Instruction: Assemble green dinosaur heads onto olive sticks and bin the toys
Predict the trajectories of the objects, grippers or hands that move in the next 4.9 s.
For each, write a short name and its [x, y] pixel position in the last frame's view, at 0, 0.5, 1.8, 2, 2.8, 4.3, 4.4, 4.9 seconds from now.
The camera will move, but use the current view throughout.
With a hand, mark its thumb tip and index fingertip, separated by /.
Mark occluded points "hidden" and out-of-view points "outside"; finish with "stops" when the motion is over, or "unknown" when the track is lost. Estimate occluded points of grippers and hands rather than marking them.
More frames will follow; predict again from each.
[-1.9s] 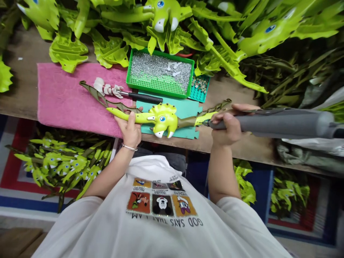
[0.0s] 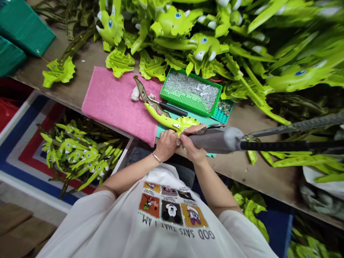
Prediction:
gray electric screwdriver: [218, 140] [238, 146] [305, 104] [279, 86] [216, 68] [232, 117] [226, 115] [229, 71]
green dinosaur toy with two olive limbs: [185, 126] [181, 127] [168, 130] [168, 130] [170, 130] [155, 120] stops
left hand: [179, 139]/[177, 137] [177, 141]/[175, 135] [184, 105]/[187, 92] [183, 109]/[187, 97] [167, 147]/[180, 119] [179, 136]/[186, 123] [178, 135]/[184, 123] [176, 135]/[184, 120]
right hand: [180, 137]/[186, 133] [191, 143]/[194, 130] [252, 98]/[259, 94] [236, 82]/[240, 80] [190, 70]/[195, 71] [193, 120]/[198, 118] [190, 121]/[196, 119] [200, 69]/[203, 70]

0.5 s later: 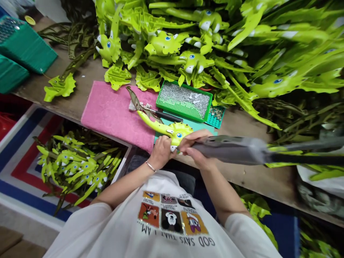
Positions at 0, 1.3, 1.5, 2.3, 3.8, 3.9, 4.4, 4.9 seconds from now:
gray electric screwdriver: [228, 150] [281, 110] [258, 95] [204, 81] [221, 124] [216, 122] [215, 84] [201, 83]
green dinosaur toy with two olive limbs: [178, 134] [165, 137] [165, 137] [168, 137] [153, 128] stops
left hand: [175, 147]/[173, 142] [179, 113]/[181, 101] [178, 117]/[182, 106] [165, 154]/[176, 126] [176, 142]/[182, 130] [176, 142]/[181, 130] [173, 142]/[180, 128] [160, 146]/[156, 120]
right hand: [186, 149]/[189, 137] [237, 107]/[243, 102] [222, 93]/[225, 91] [182, 83]/[187, 84] [187, 127]/[192, 125] [185, 128]/[190, 126] [190, 83]/[193, 82] [179, 84]/[184, 85]

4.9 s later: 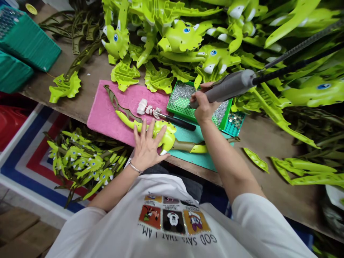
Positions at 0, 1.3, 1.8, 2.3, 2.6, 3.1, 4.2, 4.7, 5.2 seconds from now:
gray electric screwdriver: [226, 88] [224, 151] [254, 129] [226, 89] [223, 88] [294, 134] [262, 136] [259, 105] [235, 104]
green dinosaur toy with two olive limbs: [163, 135] [164, 135] [156, 133] [147, 129] [148, 130] [147, 129] [148, 130] [148, 132] [108, 168]
left hand: [169, 155]/[165, 127] [172, 148]/[171, 127] [160, 149]/[162, 125] [176, 155]/[174, 131] [183, 151]/[178, 132] [182, 150]/[189, 137] [182, 151]/[186, 135] [130, 126]/[141, 116] [99, 171]/[88, 155]
right hand: [197, 89]/[202, 88] [175, 149]/[181, 145] [193, 135]/[196, 123] [197, 88]/[200, 92] [193, 89]/[198, 90] [232, 123]/[236, 116] [216, 139]/[223, 126] [219, 115]/[240, 106] [194, 128]/[196, 117]

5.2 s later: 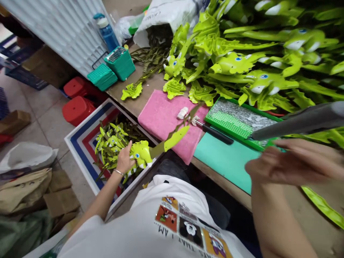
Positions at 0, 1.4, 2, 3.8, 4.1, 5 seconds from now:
green dinosaur toy with two olive limbs: [140, 155] [160, 152] [150, 156] [167, 119] [168, 120] [143, 134]
black-handled hammer with cloth-wrapped head: [204, 128] [193, 149] [204, 147] [213, 136] stops
left hand: [134, 154]/[132, 138] [155, 160]/[153, 142] [141, 164]/[143, 147] [160, 125]/[174, 126] [169, 136]/[166, 138] [156, 144]/[151, 144]
right hand: [237, 134]/[241, 125] [184, 149]/[177, 140] [195, 146]/[191, 136] unknown

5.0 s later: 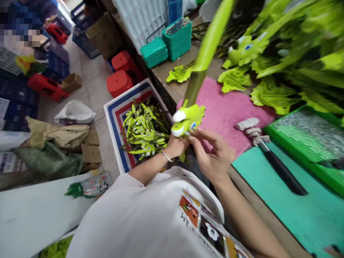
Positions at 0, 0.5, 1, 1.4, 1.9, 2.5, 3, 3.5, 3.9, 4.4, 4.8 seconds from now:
green dinosaur toy with two olive limbs: [189, 120] [142, 113] [142, 114] hidden hidden hidden hidden hidden hidden hidden hidden
green half head shell on olive stick: [181, 73] [181, 73] [181, 73] [181, 73] [179, 77] [275, 173] [314, 204] [291, 194] [297, 191] [298, 195] [301, 198]
left hand: [199, 135]/[190, 134] [148, 108]/[150, 109] [165, 98]/[161, 96] [202, 65]/[200, 52] [196, 75]/[189, 71] [262, 147]/[260, 152] [264, 179]/[271, 179] [263, 180]/[283, 180] [269, 182]/[288, 183] [266, 178]/[285, 178] [267, 179]/[286, 178]
right hand: [194, 140]/[196, 133] [215, 152]/[217, 148] [222, 154]/[219, 154] [235, 164]/[230, 163] [259, 170]/[252, 169] [303, 186]/[292, 173] outside outside [291, 208]/[296, 202] outside outside

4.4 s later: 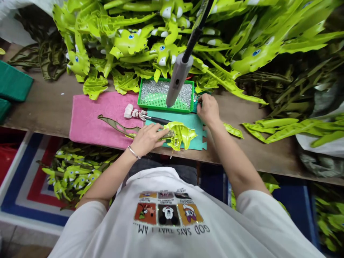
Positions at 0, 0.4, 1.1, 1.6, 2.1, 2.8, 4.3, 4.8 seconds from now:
left hand: [163, 140]/[167, 132] [164, 140]/[168, 131] [163, 141]/[168, 132] [163, 140]/[167, 133] [163, 140]/[167, 132] [163, 140]/[167, 132] [167, 146]/[170, 145] [170, 143]/[170, 147]
right hand: [200, 105]/[197, 102] [192, 111]/[198, 107] [176, 144]/[179, 139] [177, 145]/[182, 140] [177, 144]/[181, 140] [177, 144]/[179, 139] [171, 148]/[171, 141] [174, 145]/[176, 141]

